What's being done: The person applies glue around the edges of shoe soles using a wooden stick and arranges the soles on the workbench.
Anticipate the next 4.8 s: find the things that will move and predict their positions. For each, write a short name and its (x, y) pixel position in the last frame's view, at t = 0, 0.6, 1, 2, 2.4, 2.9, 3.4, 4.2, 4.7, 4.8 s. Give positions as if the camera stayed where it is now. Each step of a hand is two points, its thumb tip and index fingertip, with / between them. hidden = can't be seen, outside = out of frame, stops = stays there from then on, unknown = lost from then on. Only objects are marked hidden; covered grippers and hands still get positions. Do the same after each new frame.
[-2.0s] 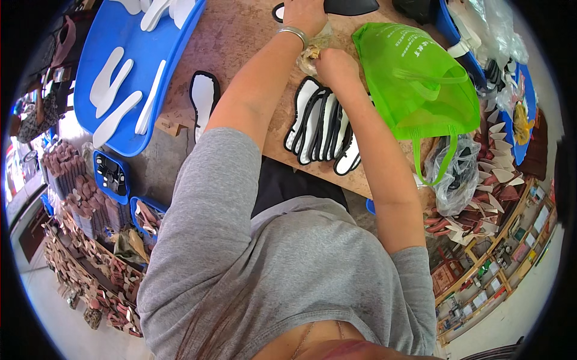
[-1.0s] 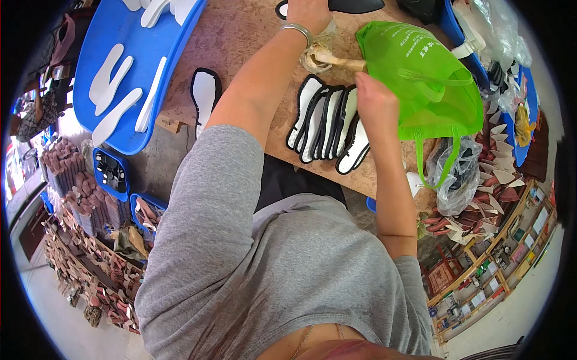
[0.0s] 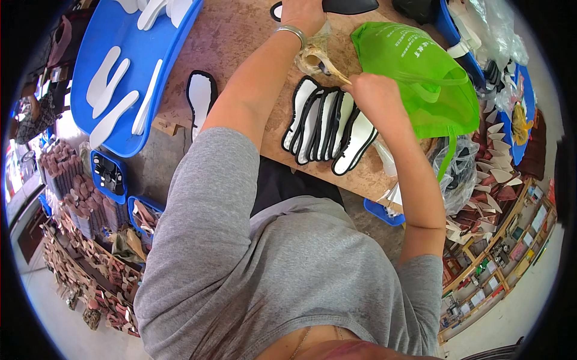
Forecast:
wooden glue brush: (334, 71) (367, 74) (335, 71) (317, 59) (317, 60) (323, 62) (322, 60) (334, 59) (344, 54) (342, 58)
white sole with black edge: (327, 6) (325, 6) (329, 7) (329, 7) (329, 5) outside (321, 5) outside (271, 4) (260, 7)
left hand: (321, 6)/outside (318, 5)/outside (323, 5)/outside (322, 5)/outside (323, 5)/outside (311, 4)/outside (309, 6)/outside outside outside (276, 1)/(276, 6)
right hand: (346, 90)/(359, 91) (376, 95)/(383, 92) (342, 86)/(348, 79) (325, 65)/(332, 65) (325, 68)/(329, 69) (323, 66)/(333, 70) (326, 63)/(336, 67) (343, 68)/(350, 70) (360, 56)/(359, 60) (356, 63)/(357, 67)

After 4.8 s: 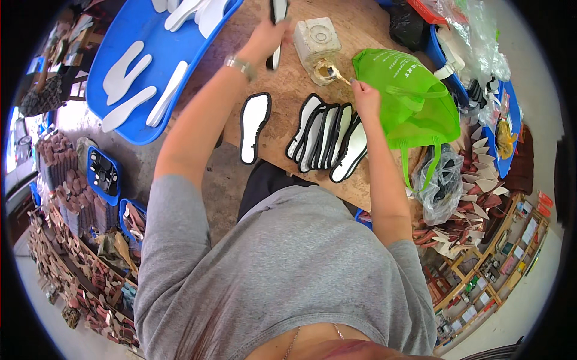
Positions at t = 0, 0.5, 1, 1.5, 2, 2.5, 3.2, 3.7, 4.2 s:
wooden glue brush: (341, 77) (340, 75) (357, 73) (354, 68) (365, 57) (346, 54) (365, 53) (358, 92) (346, 123)
white sole with black edge: (277, 27) (269, 124) (280, 146) (282, 151) (289, 143) (295, 118) (300, 120) (291, 123) (294, 123)
left hand: (291, 24)/(290, 28) (258, 122)/(293, 126) (247, 142)/(303, 133) (255, 149)/(298, 133) (261, 146)/(310, 129) (282, 124)/(310, 108) (272, 133)/(317, 111) (276, 131)/(307, 104) (288, 131)/(300, 101)
right hand: (353, 82)/(353, 85) (354, 79)/(354, 88) (374, 85)/(371, 107) (371, 76)/(362, 89) (350, 71)/(345, 62) (312, 88)/(322, 79) (363, 80)/(342, 77) (379, 120)/(372, 111) (363, 146)/(367, 137)

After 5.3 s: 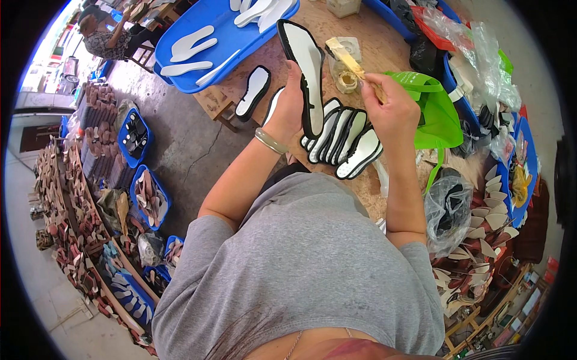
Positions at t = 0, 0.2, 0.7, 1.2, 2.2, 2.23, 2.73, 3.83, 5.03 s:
wooden glue brush: (350, 63) (344, 66) (339, 68) (396, 64) (512, 226) (508, 228) (485, 232) (391, 82) (394, 108)
white sole with black edge: (307, 76) (308, 77) (306, 78) (287, 75) (300, 109) (303, 109) (311, 106) stops
white sole with black edge: hidden hidden hidden hidden hidden hidden (342, 121) (335, 124) (332, 131)
left hand: (291, 61)/(322, 68) (290, 59)/(324, 66) (293, 60)/(323, 67) (266, 61)/(306, 56) (293, 101)/(294, 100) (295, 99)/(295, 97) (344, 141)/(339, 131) (316, 81)/(336, 92) (333, 97)/(350, 114)
right hand: (366, 84)/(370, 79) (359, 86)/(363, 80) (353, 87)/(356, 81) (419, 105)/(424, 97) (508, 246)/(505, 231) (506, 246)/(502, 230) (481, 250)/(477, 231) (380, 105)/(374, 99) (388, 133)/(389, 120)

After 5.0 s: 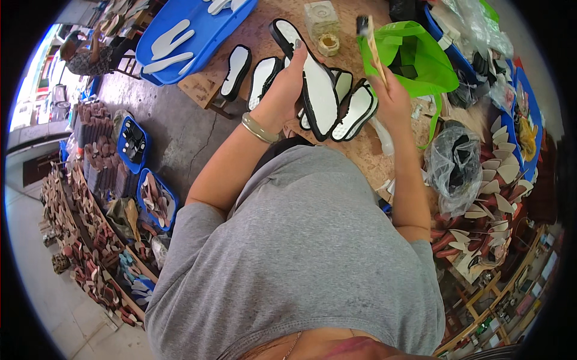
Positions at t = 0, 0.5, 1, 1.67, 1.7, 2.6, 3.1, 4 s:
wooden glue brush: (373, 51) (359, 82) (365, 68) (365, 73) (366, 72) (370, 69) (392, 68) (387, 85)
white sole with black edge: (311, 83) (322, 80) (330, 73) (323, 48) (324, 48) (331, 51) (326, 48) (343, 69)
left hand: (304, 47)/(327, 63) (312, 39)/(334, 65) (315, 38)/(336, 56) (335, 57)/(336, 42) (336, 59)/(336, 41) (353, 78)/(341, 37) (319, 43)/(330, 38) (346, 20)/(363, 57)
right hand: (373, 77)/(371, 65) (380, 107)/(382, 93) (382, 97)/(385, 85) (383, 105)/(383, 94) (382, 105)/(382, 94) (380, 103)/(385, 92) (398, 106)/(407, 95) (410, 109)/(411, 96)

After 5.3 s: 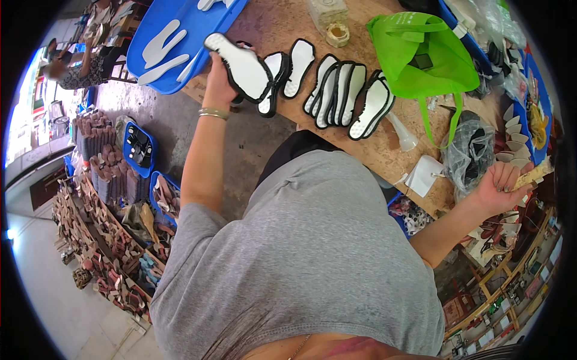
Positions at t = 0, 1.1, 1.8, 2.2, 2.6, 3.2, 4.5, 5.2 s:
wooden glue brush: (534, 175) (491, 250) (488, 207) (421, 84) (403, 75) (401, 70) (381, 88) (379, 89)
white sole with black edge: (240, 67) (273, 30) stops
white sole with black edge: hidden (329, 88) (338, 78) (347, 113) (343, 116) (354, 104) (337, 101) (342, 106)
left hand: (215, 49)/(249, 45) (323, 75)/(323, 74) (335, 74)/(337, 73) (340, 107)/(343, 78) (344, 115)/(356, 91) (364, 116)/(363, 88) (329, 61)/(354, 77) (344, 74)/(350, 74)
right hand: (529, 190)/(528, 161) (482, 267)/(486, 242) (470, 203)/(475, 193) (394, 104)/(391, 99) (374, 94)/(371, 89) (381, 88)/(378, 82) (401, 116)/(403, 104) (394, 118)/(400, 106)

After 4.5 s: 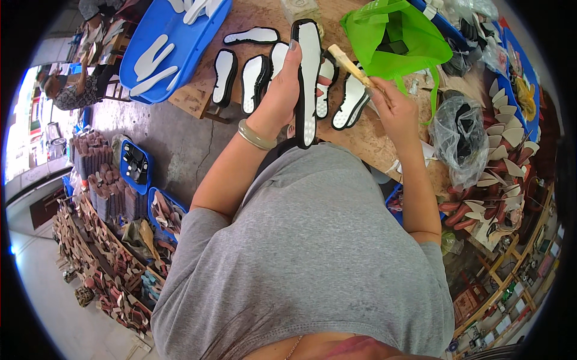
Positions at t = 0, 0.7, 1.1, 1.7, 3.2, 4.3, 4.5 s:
wooden glue brush: (350, 67) (347, 66) (348, 69) (348, 73) (527, 139) (507, 141) (502, 146)
white sole with black edge: (307, 81) (313, 85) (313, 87) (316, 89) (279, 79) (237, 61) (241, 69)
left hand: (293, 44)/(322, 59) (307, 52)/(319, 57) (307, 54)/(319, 59) (307, 55)/(328, 67) (241, 53)/(300, 49) (259, 62)/(244, 57) (311, 81)/(306, 80)
right hand: (374, 89)/(375, 79) (365, 91)/(370, 79) (365, 94)/(370, 83) (365, 98)/(371, 86) (524, 154)/(515, 124) (510, 163)/(496, 127) (505, 168)/(493, 132)

